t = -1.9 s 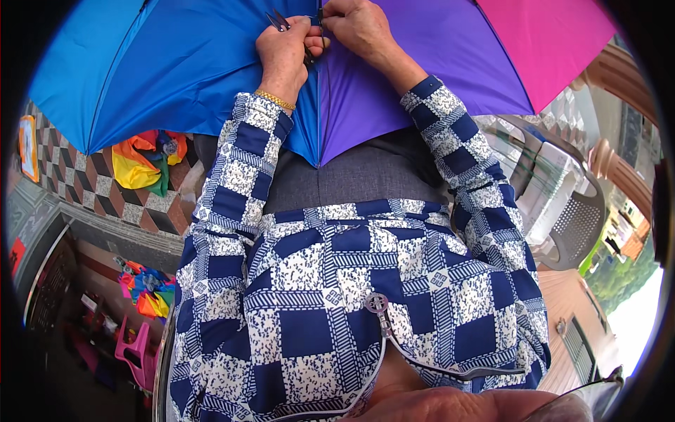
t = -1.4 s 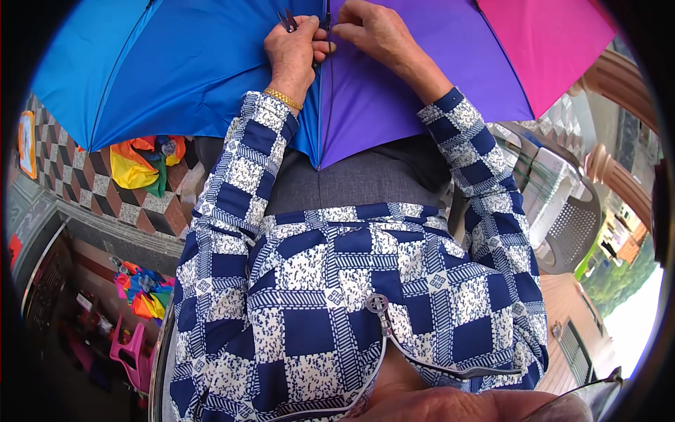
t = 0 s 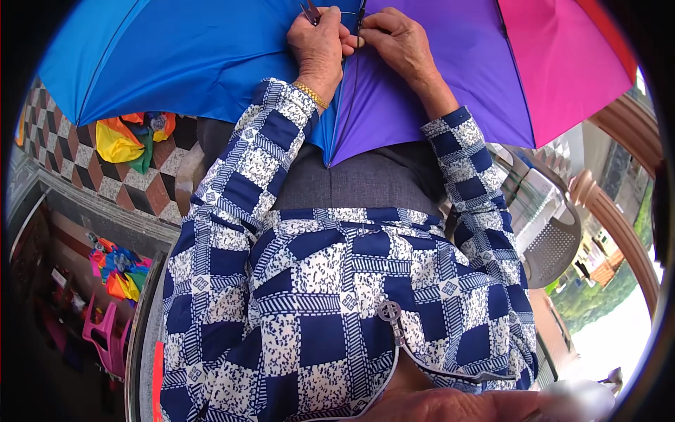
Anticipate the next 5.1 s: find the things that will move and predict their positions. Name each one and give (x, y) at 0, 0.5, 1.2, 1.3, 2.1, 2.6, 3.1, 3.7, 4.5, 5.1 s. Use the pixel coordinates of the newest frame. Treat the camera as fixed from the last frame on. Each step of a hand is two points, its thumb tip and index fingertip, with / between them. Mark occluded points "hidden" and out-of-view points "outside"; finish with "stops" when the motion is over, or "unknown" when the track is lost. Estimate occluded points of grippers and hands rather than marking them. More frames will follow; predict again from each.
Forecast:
small black thread snips: (312, 15) (319, 15) (321, 16) (322, 16) (328, 14) stops
sewing needle with thread: (348, 13) (352, 14) (357, 13) hidden hidden hidden hidden hidden hidden (377, 20)
left hand: (335, 8)/(341, 18) (342, 8)/(349, 20) (345, 10)/(350, 21) (346, 10)/(350, 21) (352, 11)/(353, 29) (358, 8)/(358, 18) stops
right hand: (363, 30)/(365, 25) (366, 32)/(367, 25) (365, 27)/(366, 32) (365, 28)/(366, 32) (363, 34)/(363, 32) (386, 24)/(392, 25) (380, 40)/(377, 40) (385, 13)/(385, 9) (381, 27)/(383, 28) (388, 36)/(392, 33)

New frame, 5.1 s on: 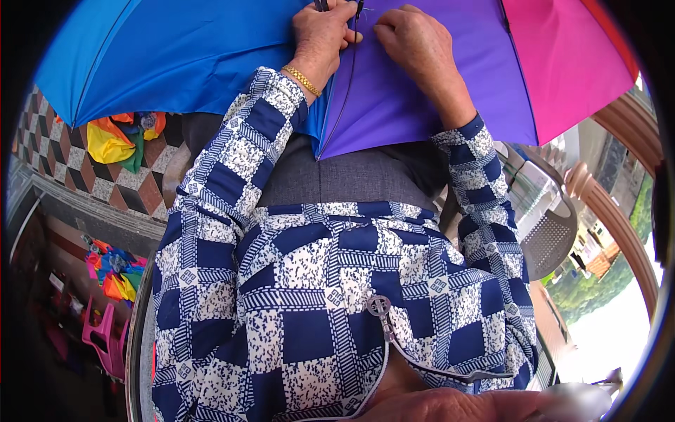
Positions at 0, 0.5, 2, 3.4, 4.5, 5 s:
rainbow umbrella: (346, 52) (347, 52) (332, 44) (349, 51) stops
small black thread snips: (322, 4) (322, 5) (299, 8) (356, 8) outside outside
left hand: (352, 3)/(349, 10) (353, 2)/(350, 9) outside/(334, 9) (354, 11)/outside outside/(370, 4) (366, 6)/(358, 3)
right hand: (380, 25)/(383, 22) (377, 31)/(381, 29) (488, 2)/(487, 2) (520, 22)/(517, 23) (381, 13)/(380, 11) (463, 8)/(461, 12)

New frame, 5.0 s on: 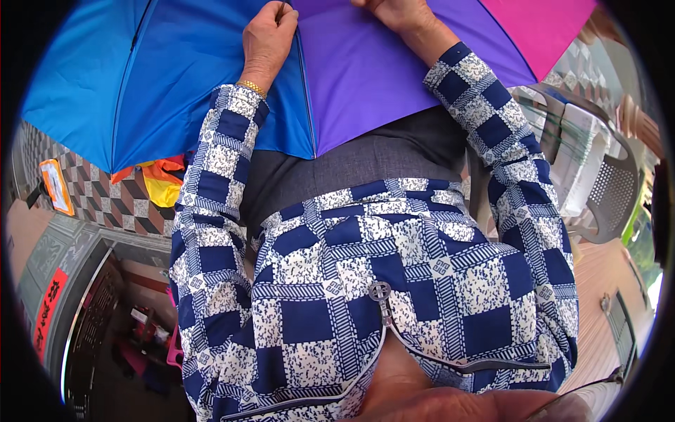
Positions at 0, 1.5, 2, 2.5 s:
small black thread snips: (281, 11) (313, 24) stops
left hand: (294, 9)/(289, 10) (317, 33)/(301, 24) (311, 33)/(297, 29) (308, 33)/(297, 28)

